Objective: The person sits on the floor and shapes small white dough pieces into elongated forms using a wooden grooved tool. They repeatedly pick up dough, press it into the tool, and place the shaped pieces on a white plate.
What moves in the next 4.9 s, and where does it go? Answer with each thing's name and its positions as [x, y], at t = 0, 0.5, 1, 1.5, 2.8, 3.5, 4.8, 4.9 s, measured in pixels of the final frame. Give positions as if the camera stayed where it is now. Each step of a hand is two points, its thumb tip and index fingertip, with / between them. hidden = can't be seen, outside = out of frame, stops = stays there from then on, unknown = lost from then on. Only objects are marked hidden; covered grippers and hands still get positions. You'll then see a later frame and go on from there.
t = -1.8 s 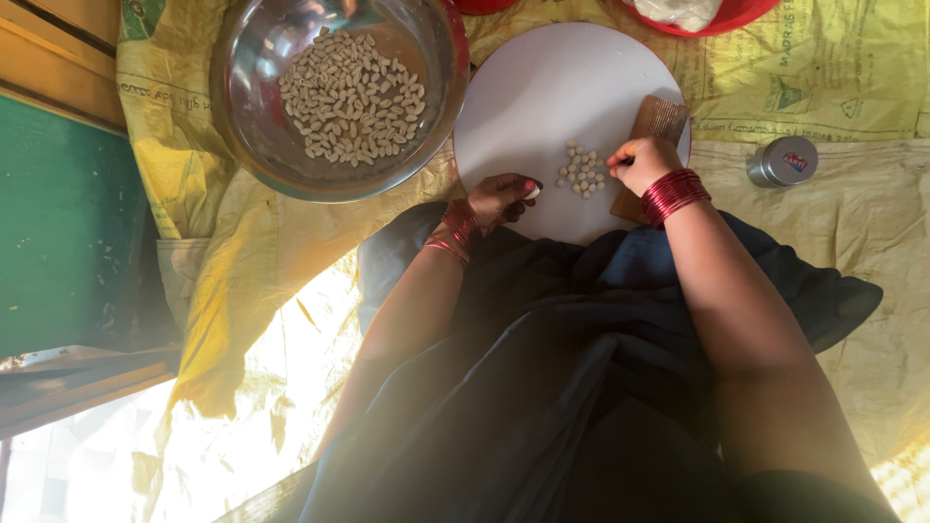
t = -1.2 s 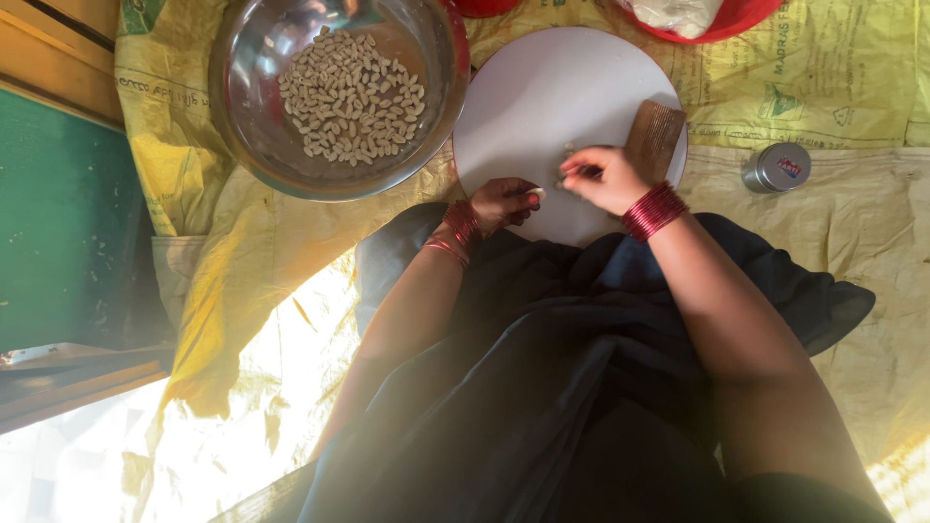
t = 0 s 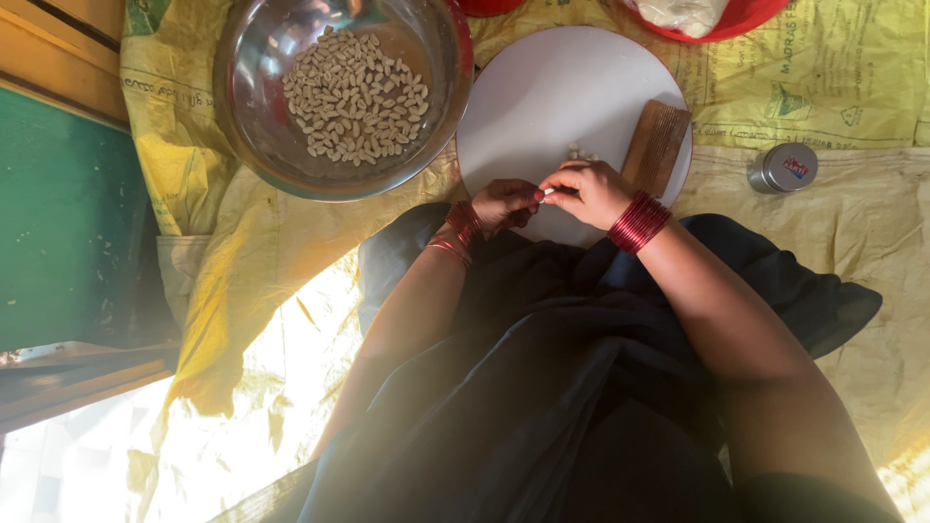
small white dough ball: hidden [550, 182] [553, 181] [577, 152] [576, 160] [614, 145] [616, 166] hidden
right hand: [547, 198]/[544, 189] [550, 189]/[548, 187] [559, 171]/[554, 176] [583, 157]/[572, 146] [586, 157]/[571, 151] [620, 145]/[620, 140] [620, 168]/[615, 164] [625, 165]/[617, 164]

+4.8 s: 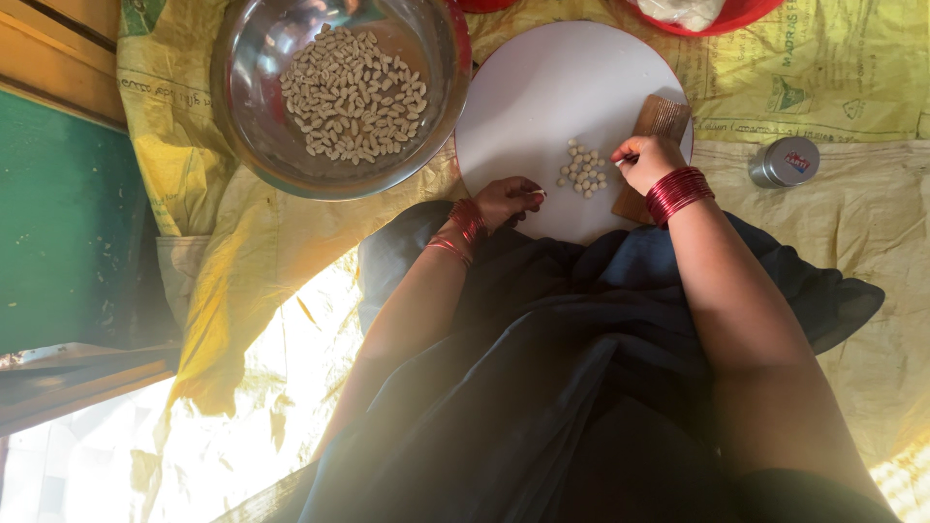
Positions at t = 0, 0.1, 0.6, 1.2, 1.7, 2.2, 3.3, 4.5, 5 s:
small white dough ball: hidden hidden hidden [550, 189] [552, 185] [580, 160] [606, 143] [593, 153] [590, 154]
right hand: [621, 164]/[617, 160] [626, 161]/[619, 159] [548, 212]/[536, 189] [551, 190]/[549, 184] [549, 191]/[549, 183] [583, 162]/[575, 152] [602, 153]/[598, 137] [595, 161]/[589, 149] [594, 153]/[597, 148]

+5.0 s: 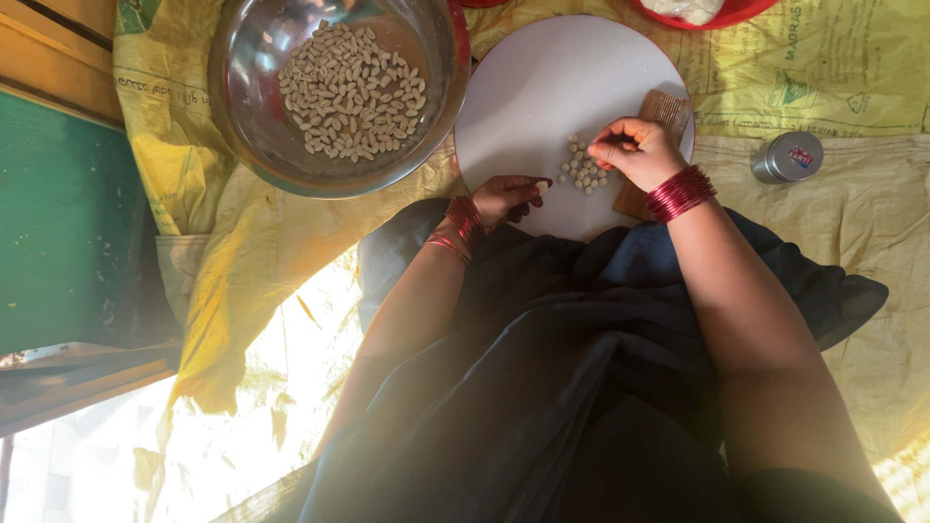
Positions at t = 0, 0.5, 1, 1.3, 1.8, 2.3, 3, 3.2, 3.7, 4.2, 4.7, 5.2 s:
small white dough lump: [542, 186] [542, 188] [541, 192] [539, 191] [542, 194] [540, 190] [539, 200] [543, 205] hidden hidden hidden hidden
small white dough ball: [590, 150] [604, 163] hidden hidden hidden hidden hidden hidden hidden hidden hidden hidden
small white dough ball: hidden hidden hidden hidden [547, 185] [547, 187] [552, 178] [558, 167] [507, 195] hidden hidden hidden
left hand: [537, 190]/[549, 187] [541, 192]/[544, 189] [538, 195]/[541, 196] [536, 192]/[540, 198] [539, 193]/[542, 197] [537, 188]/[540, 195] [536, 194]/[544, 196] [543, 198]/[550, 200] [526, 192]/[530, 188] [528, 202]/[530, 199] [526, 200]/[528, 197] [520, 206]/[522, 205]
right hand: [594, 148]/[596, 144] [605, 163]/[609, 156] [556, 200]/[549, 178] [543, 197]/[536, 180] [546, 187]/[551, 169] [547, 194]/[544, 182] [551, 187]/[549, 186] [559, 175]/[553, 162] [515, 198]/[512, 189] [527, 208]/[488, 189] [530, 206]/[491, 185] [528, 214]/[490, 186]

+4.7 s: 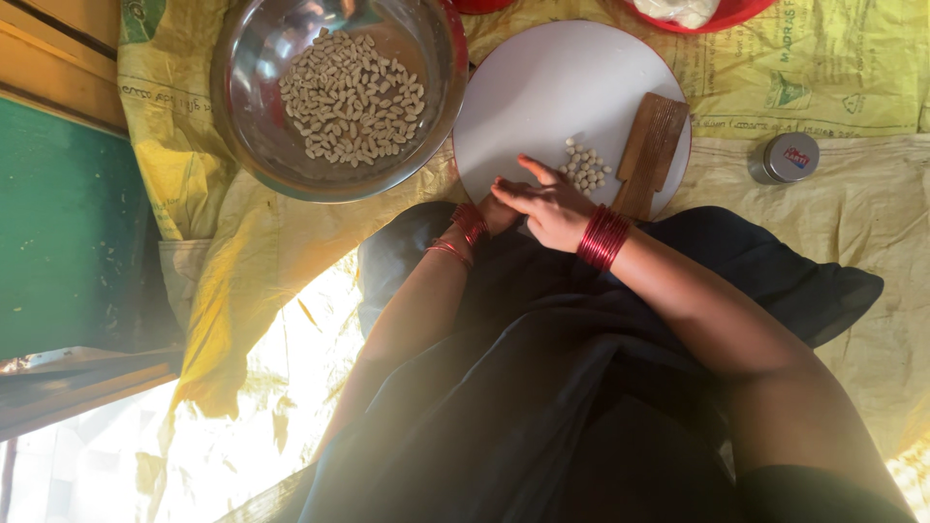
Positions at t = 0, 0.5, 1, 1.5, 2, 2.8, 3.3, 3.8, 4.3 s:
small white dough ball: hidden hidden hidden [579, 145] [613, 151] hidden hidden hidden hidden
small white dough ball: hidden hidden hidden hidden hidden hidden [549, 183] [558, 175] [472, 201]
left hand: [528, 204]/[530, 201] [522, 210]/[525, 209] [523, 217]/[525, 213] [533, 202]/[549, 189] [538, 194]/[539, 184] [535, 190]/[540, 190] [537, 190]/[543, 192] [535, 209]/[546, 205] [411, 154]/[477, 127]
right hand: [533, 210]/[493, 188] [530, 217]/[493, 189] [518, 216]/[490, 199] [581, 142]/[573, 136] [612, 154]/[608, 147] [544, 199]/[537, 182] [546, 192]/[549, 184] [558, 179]/[558, 167] [506, 237]/[475, 204]

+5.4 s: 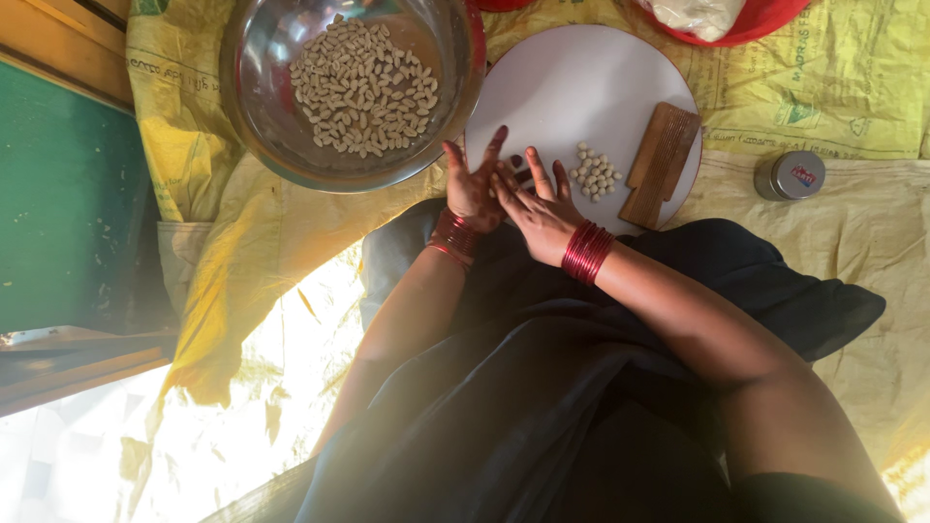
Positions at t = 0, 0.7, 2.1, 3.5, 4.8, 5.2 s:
left hand: [436, 142]/[504, 130] [433, 145]/[500, 131] [507, 160]/[513, 175] [542, 181]/[548, 186] [484, 144]/[547, 168] [442, 145]/[520, 148]
right hand: [534, 220]/[493, 176] [501, 222]/[487, 182] [610, 139]/[618, 134] [539, 200]/[546, 179] [520, 202]/[520, 196] [535, 215]/[503, 177]

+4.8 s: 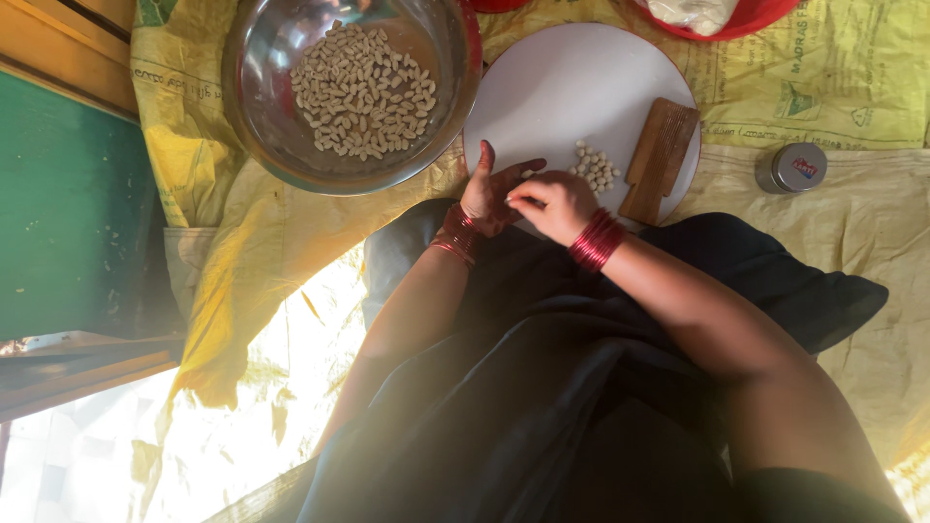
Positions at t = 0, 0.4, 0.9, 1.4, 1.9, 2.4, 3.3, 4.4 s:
small white dough lump: hidden hidden hidden hidden [513, 161] [525, 173] [537, 192] [635, 161]
small white dough ball: [510, 200] [508, 201] [505, 203] [503, 204] [624, 125] [607, 144] hidden hidden
left hand: [479, 145]/[543, 167] [438, 147]/[516, 148] [454, 145]/[532, 162] [499, 155]/[513, 150] [515, 159]/[519, 163] [524, 175]/[525, 163] [527, 169]/[543, 183] [555, 212]/[541, 172]
right hand: [517, 202]/[516, 196] [532, 215]/[499, 177] [525, 213]/[495, 174] [513, 209]/[508, 201] [622, 123]/[620, 133] [608, 141]/[596, 141] [550, 199]/[547, 186] [634, 173]/[633, 165]

